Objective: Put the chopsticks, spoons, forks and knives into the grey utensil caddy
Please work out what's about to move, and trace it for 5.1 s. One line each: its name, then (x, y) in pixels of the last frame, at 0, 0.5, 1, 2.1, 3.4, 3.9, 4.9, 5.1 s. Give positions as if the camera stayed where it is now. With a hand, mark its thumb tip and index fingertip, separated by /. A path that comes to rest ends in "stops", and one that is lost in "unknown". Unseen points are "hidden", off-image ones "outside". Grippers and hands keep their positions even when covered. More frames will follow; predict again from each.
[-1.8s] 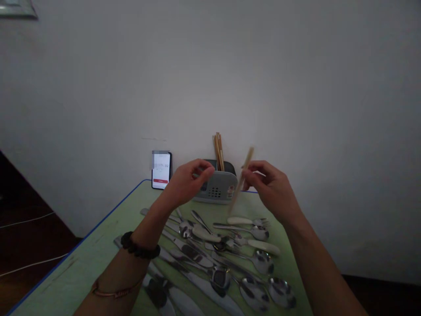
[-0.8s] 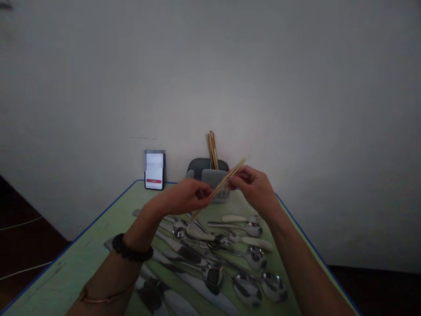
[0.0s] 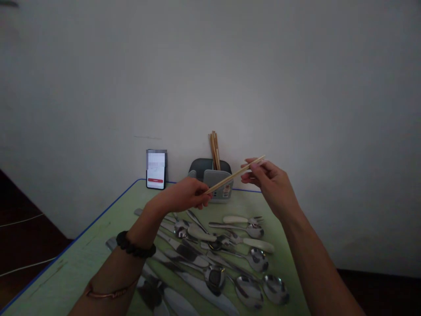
light wooden chopsticks: (235, 175) (262, 131) (215, 151) hidden hidden hidden hidden hidden
white-handled fork: (207, 237) (207, 237) (207, 237) (207, 237) (213, 226) (210, 232) stops
left hand: (212, 198)/(208, 205) (209, 183)/(211, 168) (208, 186)/(210, 168) (194, 259)/(204, 224) (196, 229)/(204, 215) (203, 234)/(206, 225) (205, 237)/(206, 230) (205, 238)/(208, 228)
right hand: (248, 162)/(244, 163) (272, 119)/(270, 125) (216, 159)/(217, 163) (218, 261)/(219, 223) (222, 229)/(223, 229) (221, 230)/(224, 233) (226, 225)/(226, 228) (226, 230)/(226, 235)

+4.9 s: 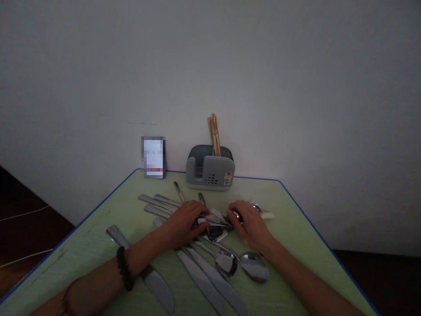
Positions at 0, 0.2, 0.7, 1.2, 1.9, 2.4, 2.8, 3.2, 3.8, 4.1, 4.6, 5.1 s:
white-handled fork: (213, 219) (214, 219) (214, 209) (211, 202) (220, 156) (214, 149) (223, 151) (230, 146) (249, 136) (237, 141) (233, 125) (202, 140)
left hand: (207, 223)/(208, 216) (207, 224)/(210, 215) (205, 214)/(209, 206) (199, 202)/(201, 195) (222, 159)/(216, 154) (217, 151)/(215, 147) (219, 154)/(217, 146) (217, 151)/(215, 142) (213, 157)/(220, 153) (207, 154)/(210, 157) (192, 154)/(192, 160) (193, 165)/(194, 155)
right hand: (229, 212)/(229, 215) (228, 216)/(229, 221) (230, 210)/(229, 212) (228, 215)/(225, 212) (218, 159)/(218, 150) (213, 155)/(218, 149) (220, 156)/(223, 148) (229, 153)/(231, 144) (258, 125)/(260, 117) (249, 129)/(244, 124) (245, 118)/(244, 112) (202, 139)/(198, 136)

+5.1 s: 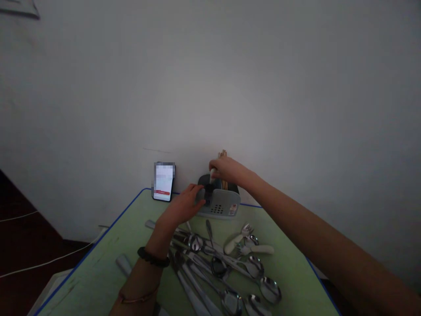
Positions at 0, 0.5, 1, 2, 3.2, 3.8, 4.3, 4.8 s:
white-handled fork: (213, 175) (209, 183) hidden hidden hidden hidden hidden hidden

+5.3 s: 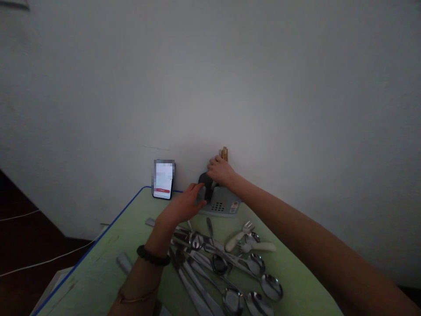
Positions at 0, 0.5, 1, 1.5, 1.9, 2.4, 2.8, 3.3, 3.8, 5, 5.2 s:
white-handled fork: (259, 247) (259, 247) (262, 248) (260, 228) (255, 222) (245, 220) (240, 214) (237, 212) (240, 198) (208, 180) (208, 180)
left hand: (204, 200)/(205, 184) (217, 202)/(214, 188) (235, 248)/(237, 232) (244, 228)/(239, 199) (236, 222)/(232, 222) (228, 220)/(229, 226) (219, 212)/(215, 222) (213, 216)/(207, 227) (214, 206)/(209, 213) (200, 204)/(200, 186) (200, 204)/(201, 185)
right hand: (209, 173)/(212, 176) (257, 235)/(253, 226) (268, 256)/(266, 250) (267, 229)/(261, 232) (275, 220)/(267, 224) (259, 221)/(257, 218) (260, 221)/(255, 210) (263, 216)/(255, 202) (266, 200)/(260, 189) (208, 179)/(205, 176) (209, 179)/(207, 175)

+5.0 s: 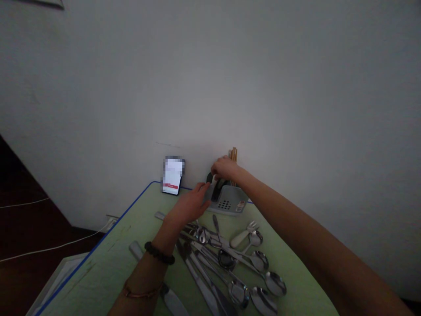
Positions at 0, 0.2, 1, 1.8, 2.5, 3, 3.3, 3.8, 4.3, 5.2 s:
left hand: (209, 201)/(209, 183) (209, 201)/(210, 183) (209, 201)/(212, 184) (209, 202)/(211, 184) (220, 227)/(218, 218) (202, 244)/(205, 237) (193, 250)/(200, 234) (201, 238)/(206, 224) (201, 233)/(203, 227) (202, 219)/(200, 217)
right hand: (216, 178)/(214, 174) (217, 178)/(215, 174) (217, 170)/(218, 173) (218, 171)/(219, 172) (248, 244)/(241, 229) (247, 250)/(237, 236) (246, 249)/(237, 237) (251, 249)/(244, 237) (252, 248)/(245, 238) (249, 241)/(244, 233)

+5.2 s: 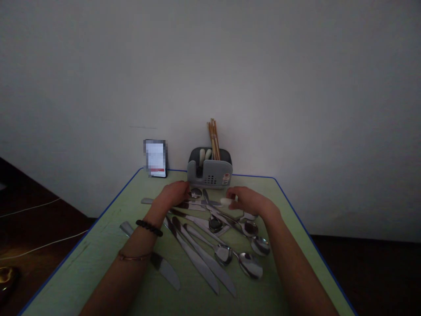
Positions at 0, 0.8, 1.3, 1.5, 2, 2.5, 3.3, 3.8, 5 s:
white-handled fork: (230, 202) (220, 182) (220, 183) (221, 182) (221, 192) (224, 187) (225, 185) (220, 186) (192, 151)
left hand: (188, 194)/(187, 193) (213, 200)/(210, 195) (209, 197)/(205, 198) (206, 190)/(204, 202) (211, 196)/(203, 203) (215, 196)/(212, 194) (214, 188)/(212, 190) (211, 193)/(209, 194) (188, 174)/(189, 161)
right hand: (232, 208)/(228, 202) (222, 185)/(224, 177) (223, 183)/(224, 178) (223, 180)/(226, 180) (225, 190)/(226, 193) (233, 191)/(226, 186) (232, 178)/(230, 182) (227, 181)/(223, 180) (193, 147)/(191, 148)

